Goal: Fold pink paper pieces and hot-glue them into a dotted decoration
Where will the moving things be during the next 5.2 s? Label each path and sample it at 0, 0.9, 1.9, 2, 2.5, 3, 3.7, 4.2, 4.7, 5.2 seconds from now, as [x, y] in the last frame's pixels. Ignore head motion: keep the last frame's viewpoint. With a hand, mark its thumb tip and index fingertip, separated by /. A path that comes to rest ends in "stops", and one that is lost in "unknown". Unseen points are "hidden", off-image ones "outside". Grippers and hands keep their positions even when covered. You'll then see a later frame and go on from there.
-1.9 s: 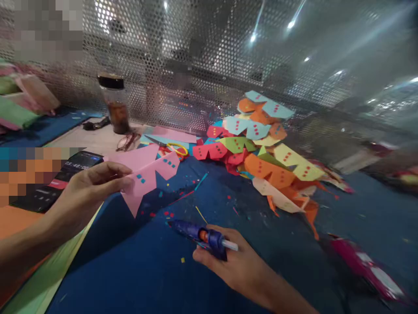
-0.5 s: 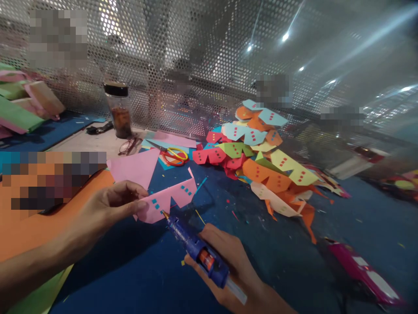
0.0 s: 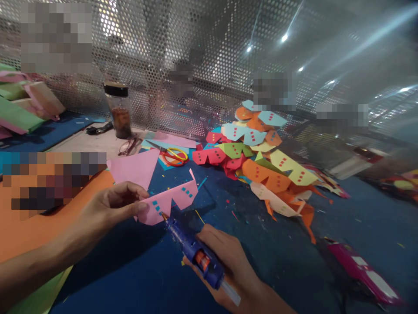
pink paper glasses with blue dots: [170, 198] [169, 197] [168, 196] [168, 196] [170, 196] [170, 196] [167, 192] [161, 182] [163, 193] [180, 194]
blue hot glue gun: [195, 252] [197, 252] [196, 252] [197, 252] [197, 250] [199, 252] [214, 249] [240, 209] [233, 217] [224, 218]
left hand: [148, 202]/[146, 199] [147, 201]/[144, 198] [147, 200]/[145, 196] [147, 201]/[145, 196] [147, 202]/[145, 197] [148, 201]/[147, 197] [146, 198]/[144, 194] [141, 189]/[137, 182] [143, 206]/[137, 197] [163, 205]/[157, 195]
right hand: [196, 259]/[192, 255] [196, 257]/[195, 254] [196, 259]/[193, 257] [197, 258]/[193, 254] [198, 254]/[194, 252] [197, 259]/[193, 259] [202, 255]/[204, 253] [226, 214]/[227, 215] [223, 219]/[232, 211] [222, 223]/[226, 209]

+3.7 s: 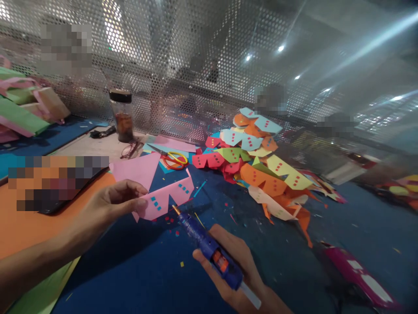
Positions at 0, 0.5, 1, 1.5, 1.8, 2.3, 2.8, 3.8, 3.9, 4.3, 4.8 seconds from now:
pink paper glasses with blue dots: [168, 194] [163, 184] [164, 194] [180, 196] [189, 207] [189, 214] [194, 211] [193, 212] stops
blue hot glue gun: [212, 249] [236, 210] [230, 218] [221, 218] [222, 224] [228, 251] stops
left hand: [148, 200]/[145, 196] [143, 191]/[139, 184] [145, 207]/[140, 198] [164, 206]/[158, 196] [171, 215]/[166, 204] [167, 221]/[163, 211] [165, 212]/[165, 204] [164, 213]/[163, 212] stops
right hand: [201, 255]/[202, 254] [224, 216]/[225, 217] [222, 222]/[230, 214] [220, 225]/[225, 212] [224, 229]/[228, 211] [221, 208]/[214, 209] [230, 211]/[223, 211] [226, 211]/[219, 211] [225, 211]/[219, 211] [223, 211]/[219, 212] [222, 211]/[219, 215]

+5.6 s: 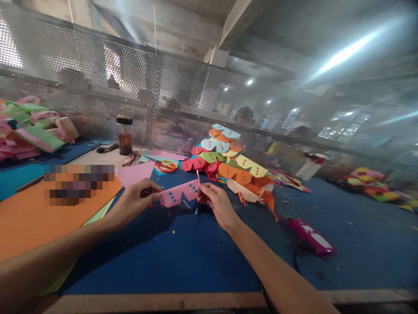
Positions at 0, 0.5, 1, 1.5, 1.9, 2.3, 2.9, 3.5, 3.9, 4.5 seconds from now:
pink paper glasses with blue dots: [181, 191] [181, 192] [181, 191] [181, 193] [180, 192] [177, 192] [176, 193] [175, 196] stops
right hand: [199, 185]/[198, 191] [200, 185]/[200, 192] [200, 185]/[200, 191] [200, 186]/[199, 191] [199, 187]/[199, 192] [201, 182]/[199, 187] [198, 186]/[199, 191] [193, 192]/[192, 197] [193, 191]/[194, 188] [194, 191]/[189, 193]

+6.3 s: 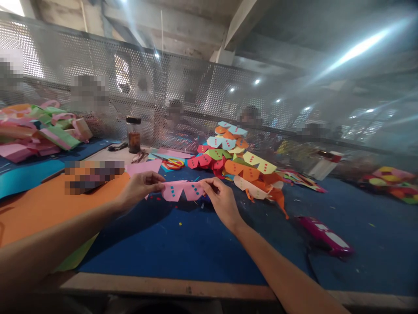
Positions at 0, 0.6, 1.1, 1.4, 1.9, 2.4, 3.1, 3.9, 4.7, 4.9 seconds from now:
pink paper glasses with blue dots: [183, 188] [183, 189] [183, 188] [182, 187] [183, 187] [183, 186] [182, 188] [196, 185] [190, 192] [190, 190]
left hand: [166, 186]/[164, 182] [166, 187]/[164, 183] [166, 187]/[163, 184] [165, 184]/[162, 181] [166, 187]/[163, 183] [166, 185]/[163, 183] [164, 184]/[164, 181] [193, 189]/[199, 183] [186, 190]/[189, 191] [183, 189]/[187, 191]
right hand: [203, 182]/[199, 185] [203, 182]/[200, 186] [203, 181]/[202, 189] [202, 182]/[199, 186] [203, 181]/[204, 192] [205, 180]/[201, 188] [202, 183]/[201, 177] [206, 180]/[205, 181] [192, 191]/[192, 190] [197, 187]/[197, 188]

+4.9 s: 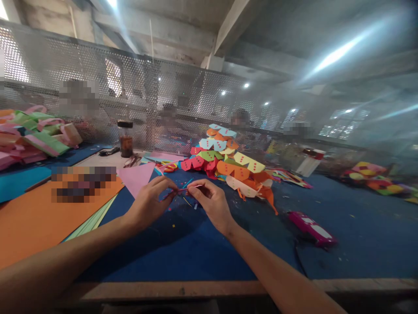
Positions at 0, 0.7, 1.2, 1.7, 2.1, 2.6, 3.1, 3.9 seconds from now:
left hand: [175, 190]/[179, 192] [175, 193]/[182, 193] [178, 193]/[182, 196] [180, 196]/[183, 198] [180, 195]/[183, 198] [181, 197]/[183, 198] [180, 196]/[182, 198] [179, 194]/[180, 196]
right hand: [188, 187]/[188, 189] [186, 189]/[186, 191] [184, 192]/[186, 196] [184, 195]/[186, 198] [185, 195]/[186, 198] [184, 195]/[185, 200] [183, 194]/[185, 199] [185, 197]/[181, 196]

